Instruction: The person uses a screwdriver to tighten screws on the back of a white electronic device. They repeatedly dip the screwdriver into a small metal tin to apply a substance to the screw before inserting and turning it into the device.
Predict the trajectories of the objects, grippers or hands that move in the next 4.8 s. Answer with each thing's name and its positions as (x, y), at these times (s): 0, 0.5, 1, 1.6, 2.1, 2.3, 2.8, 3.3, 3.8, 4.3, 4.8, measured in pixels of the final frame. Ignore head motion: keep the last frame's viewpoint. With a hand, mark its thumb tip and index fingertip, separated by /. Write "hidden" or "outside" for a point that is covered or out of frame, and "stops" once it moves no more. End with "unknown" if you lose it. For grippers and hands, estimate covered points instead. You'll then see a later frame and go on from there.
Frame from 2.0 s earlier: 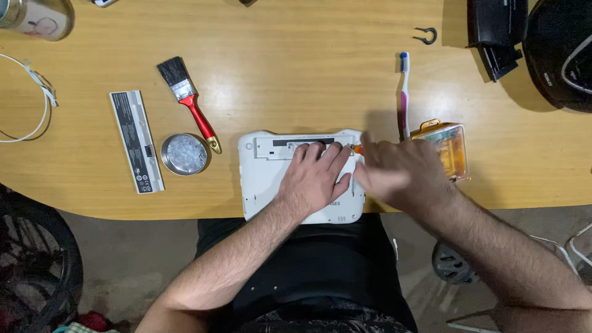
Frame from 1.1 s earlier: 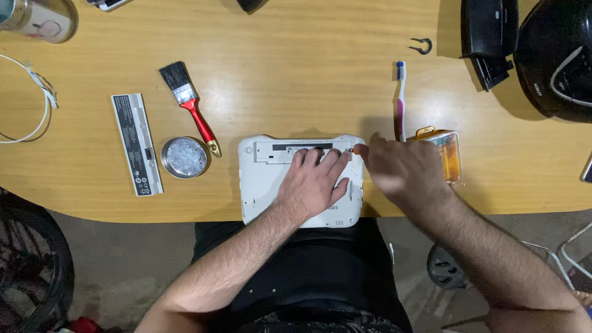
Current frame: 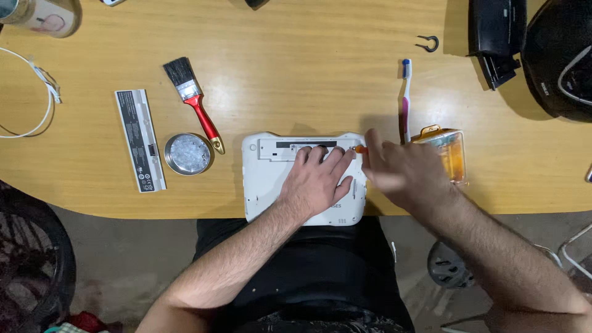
orange-handled screwdriver: (361, 150) (361, 150) (362, 151) (361, 153) (360, 149) (361, 148) (361, 150) (360, 151) (383, 188) (361, 208) (341, 221)
left hand: (349, 176)/(350, 153) (350, 176)/(351, 152) (350, 176)/(351, 152) (349, 176)/(350, 153) (349, 176)/(351, 152) (349, 177)/(351, 152) (348, 176)/(350, 153) (349, 175)/(348, 151) (350, 178)/(351, 151) (341, 213)/(340, 202) (314, 224)/(316, 222)
right hand: (370, 156)/(377, 143) (372, 149)/(381, 147) (373, 155)/(380, 140) (369, 162)/(371, 140) (368, 146)/(381, 150) (363, 150)/(372, 147) (366, 152)/(371, 150) (364, 153)/(370, 156) (380, 189)/(384, 184) (357, 211)/(360, 201) (342, 221)/(354, 206)

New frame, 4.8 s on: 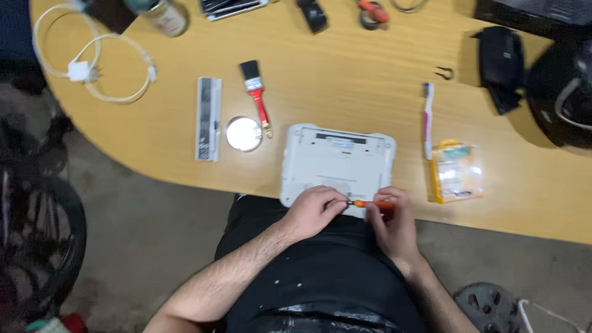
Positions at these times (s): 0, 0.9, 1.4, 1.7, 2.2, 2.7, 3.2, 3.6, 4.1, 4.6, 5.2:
orange-handled screwdriver: (369, 204) (349, 181) (367, 187) (390, 188) (388, 192) (380, 195) (378, 199) (378, 199) (384, 187) (381, 194) (380, 193)
small round metal tin: (244, 134) (245, 133) (298, 162) (327, 174) (332, 178) (334, 180) (334, 182) (334, 182) (333, 182) (336, 183) (337, 185)
left hand: (345, 202)/(346, 203) (262, 149)/(230, 117) (309, 179)/(288, 136) (334, 191)/(322, 143) (337, 194)/(331, 149) (340, 198)/(333, 152) (341, 200)/(335, 154) (341, 200)/(334, 154) (342, 200)/(333, 153) (350, 201)/(344, 176) (343, 191)/(344, 183)
right hand: (370, 205)/(382, 192) (348, 176)/(345, 179) (366, 182)/(363, 185) (395, 188)/(389, 187) (390, 189)/(387, 188) (372, 194)/(377, 193) (367, 195)/(374, 194) (368, 196)/(376, 193) (383, 185)/(386, 184) (366, 193)/(380, 191) (370, 193)/(380, 189)

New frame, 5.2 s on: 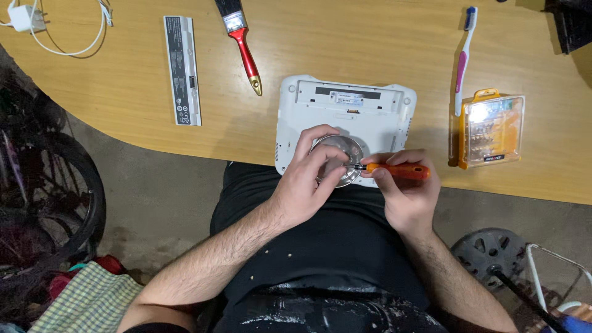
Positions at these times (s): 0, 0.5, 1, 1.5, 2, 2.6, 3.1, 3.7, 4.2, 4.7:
orange-handled screwdriver: (388, 170) (395, 165) (396, 169) (385, 177) (389, 172) (387, 163) (384, 166) (384, 163) (397, 159) (406, 157)
small round metal tin: (336, 160) (337, 160) (335, 157) (336, 157) (336, 158) (333, 158) (332, 159) (330, 157) (253, 128) (245, 105)
left hand: (343, 168)/(344, 159) (337, 166)/(343, 153) (328, 163)/(342, 147) (327, 162)/(343, 143) (328, 163)/(342, 142) (332, 161)/(341, 146) (340, 166)/(342, 156) (324, 158)/(337, 149) (241, 134)/(251, 119) (237, 111)/(241, 94)
right hand: (376, 170)/(389, 165) (394, 162)/(400, 156) (387, 165)/(400, 162) (364, 171)/(378, 171) (374, 168)/(388, 168) (376, 164)/(395, 157) (375, 166)/(393, 161) (381, 164)/(396, 158) (394, 158)/(409, 154) (402, 154)/(417, 150)

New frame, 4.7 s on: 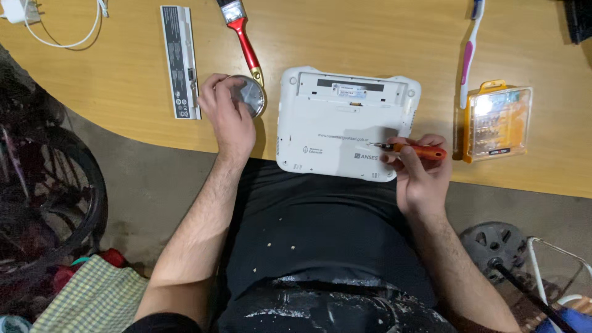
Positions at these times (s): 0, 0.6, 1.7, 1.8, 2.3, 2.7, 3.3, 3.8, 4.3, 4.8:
orange-handled screwdriver: (409, 150) (433, 161) (427, 168) (425, 168) (424, 165) (422, 166) (412, 169) stops
white netbook: (347, 124) (348, 124) (343, 102) stops
left hand: (236, 103)/(240, 86) (359, 186)/(379, 141) (376, 163)/(385, 158) (377, 163)/(386, 158) (379, 162)/(386, 158) (380, 162)/(386, 159) (382, 162)/(388, 158) (385, 159)/(392, 156) (378, 162)/(384, 156) (377, 161)/(383, 156)
right hand: (405, 147)/(420, 142) (428, 153)/(444, 153) (419, 163)/(437, 164) (417, 162)/(435, 164) (412, 159)/(430, 162) (408, 158)/(426, 161) (401, 164)/(410, 163) (404, 164)/(415, 164) (405, 166)/(420, 167) (403, 164)/(416, 164)

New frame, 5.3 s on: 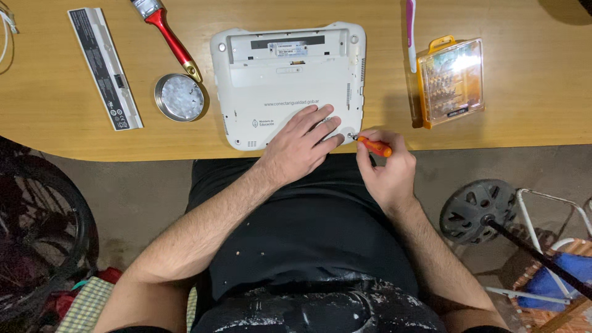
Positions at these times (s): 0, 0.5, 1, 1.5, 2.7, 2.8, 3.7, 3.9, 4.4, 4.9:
orange-handled screwdriver: (371, 145) (372, 143) (374, 138) (366, 139) (355, 136) (354, 136) (363, 137) (361, 138) stops
right hand: (359, 142)/(372, 140) (359, 140)/(371, 137) (361, 135)/(377, 131) (356, 141)/(362, 132) (369, 149)/(368, 142) (370, 148)/(367, 141) (361, 144)/(380, 141) (368, 144)/(376, 140) (356, 144)/(377, 142) (366, 141)/(383, 144)

